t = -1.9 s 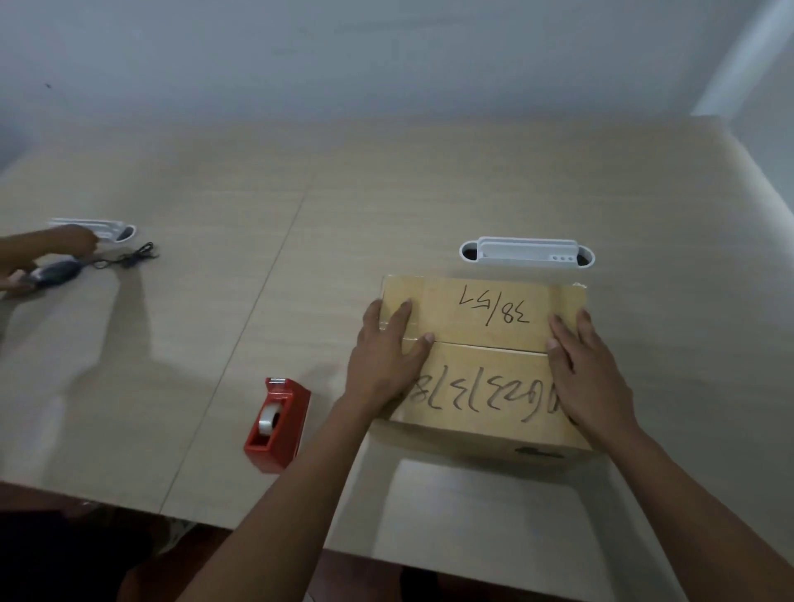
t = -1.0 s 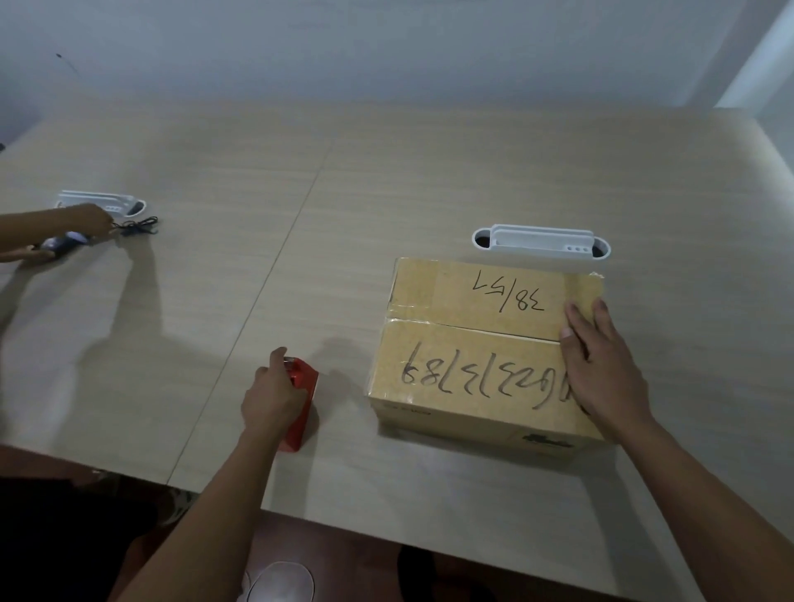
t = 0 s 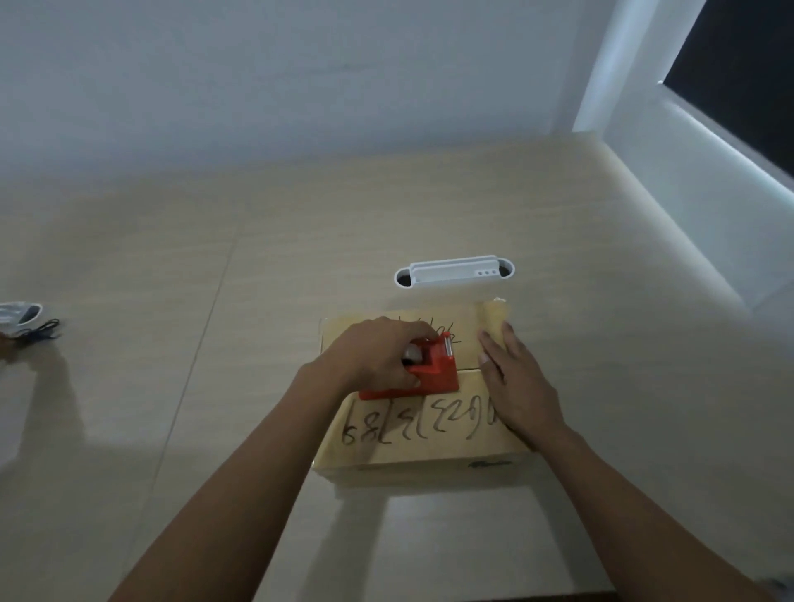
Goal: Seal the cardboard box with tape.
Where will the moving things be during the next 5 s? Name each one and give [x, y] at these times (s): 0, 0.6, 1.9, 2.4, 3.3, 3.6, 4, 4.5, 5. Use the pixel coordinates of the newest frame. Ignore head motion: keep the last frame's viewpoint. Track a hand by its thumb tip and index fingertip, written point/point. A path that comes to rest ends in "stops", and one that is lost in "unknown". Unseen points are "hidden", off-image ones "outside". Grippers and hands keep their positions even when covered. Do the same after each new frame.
red tape dispenser: [416, 371] [408, 369] [377, 351] [293, 366] [268, 386] [261, 391] [269, 388] stops
left hand: [419, 376]/[436, 331] [411, 384]/[410, 345] [378, 365]/[371, 332] [291, 372]/[290, 344] [264, 388]/[269, 365] [254, 393]/[261, 371] [260, 391]/[267, 371] [261, 395]/[264, 375] [263, 397]/[266, 376]
right hand: [484, 354]/[482, 329] [471, 337]/[470, 325] [492, 306]/[508, 325] [488, 351]/[502, 367] [496, 359]/[513, 367] [498, 362]/[519, 369] [506, 362]/[529, 373] [505, 363]/[541, 348] [513, 359]/[521, 374]

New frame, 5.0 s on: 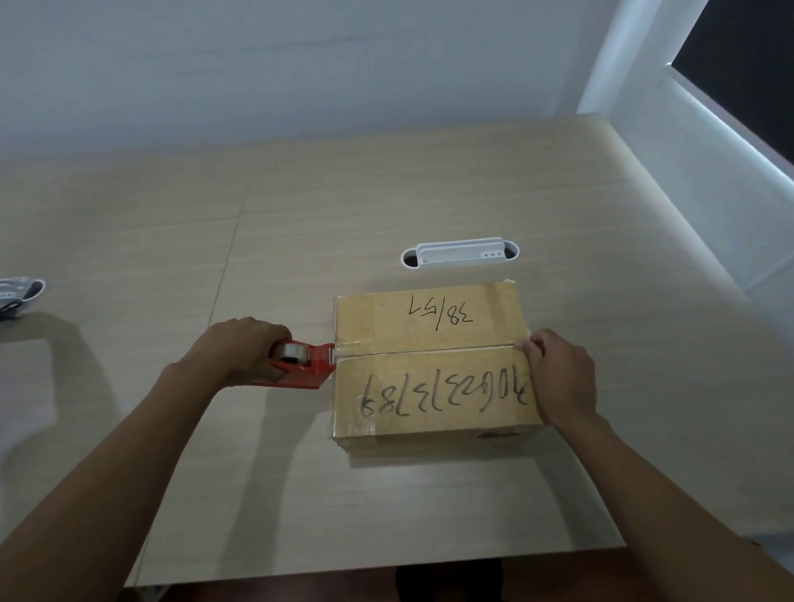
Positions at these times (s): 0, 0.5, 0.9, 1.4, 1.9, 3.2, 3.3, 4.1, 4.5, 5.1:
left hand: [283, 372]/[285, 352] [284, 373]/[288, 350] [282, 380]/[288, 354] [285, 390]/[291, 356] [288, 396]/[287, 359] [310, 340]/[318, 353] [329, 341]/[334, 353] [331, 346]/[325, 335] [330, 347]/[321, 337] [331, 348]/[331, 342]
right hand: [524, 338]/[532, 352] [394, 356]/[401, 312] [335, 389]/[338, 346] [335, 391]/[338, 346] [334, 393]/[333, 347] [333, 394]/[334, 348] [333, 393]/[338, 347] [402, 370]/[405, 331] [482, 356]/[500, 317] [507, 339]/[524, 313]

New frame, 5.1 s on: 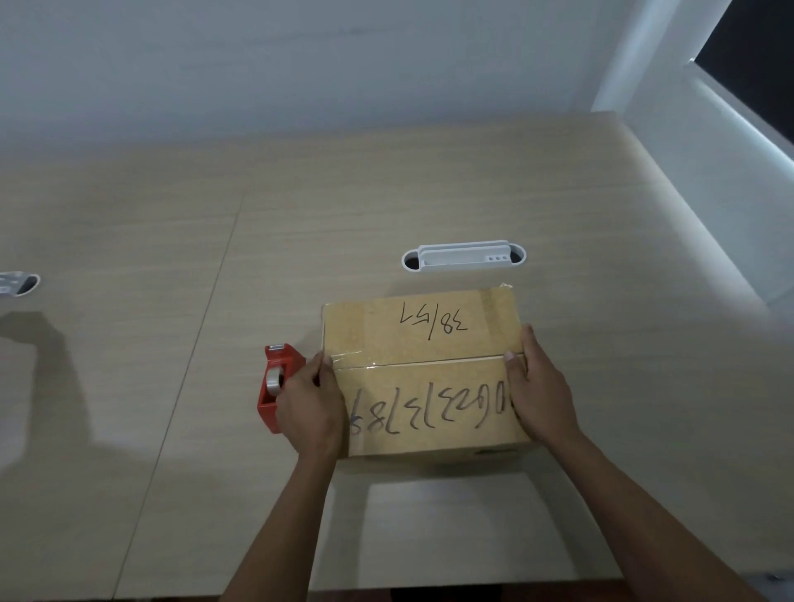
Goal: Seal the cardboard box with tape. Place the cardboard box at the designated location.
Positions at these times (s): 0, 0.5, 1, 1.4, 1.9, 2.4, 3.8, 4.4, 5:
cardboard box with handwritten numbers: [429, 376] [433, 370] [432, 364] [432, 364] [433, 363] [433, 363] outside hidden hidden
left hand: [320, 356]/[322, 350] [353, 333]/[330, 311] [342, 336]/[327, 313] [331, 334]/[327, 317] [332, 337]/[329, 314] [332, 335]/[329, 315] [623, 259]/[636, 203] unknown
right hand: [510, 352]/[528, 323] [515, 332]/[515, 349] [523, 328]/[529, 304] [524, 333]/[528, 306] [529, 334]/[527, 306] [531, 328]/[533, 303] outside unknown

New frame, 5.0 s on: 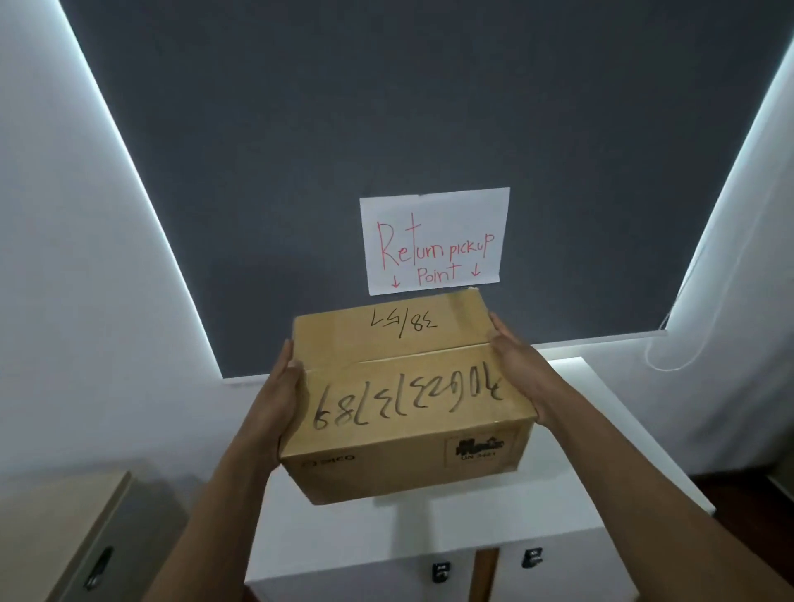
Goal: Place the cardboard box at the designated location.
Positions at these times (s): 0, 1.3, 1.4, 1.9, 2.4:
cardboard box with handwritten numbers: [404, 395] [459, 379] stops
left hand: [295, 352]/[310, 340] [386, 351]/[396, 354] [384, 349]/[392, 355] stops
right hand: [496, 323]/[480, 313] [522, 336]/[513, 333] [520, 334]/[512, 332] [516, 337]/[512, 334] [516, 330]/[506, 339]

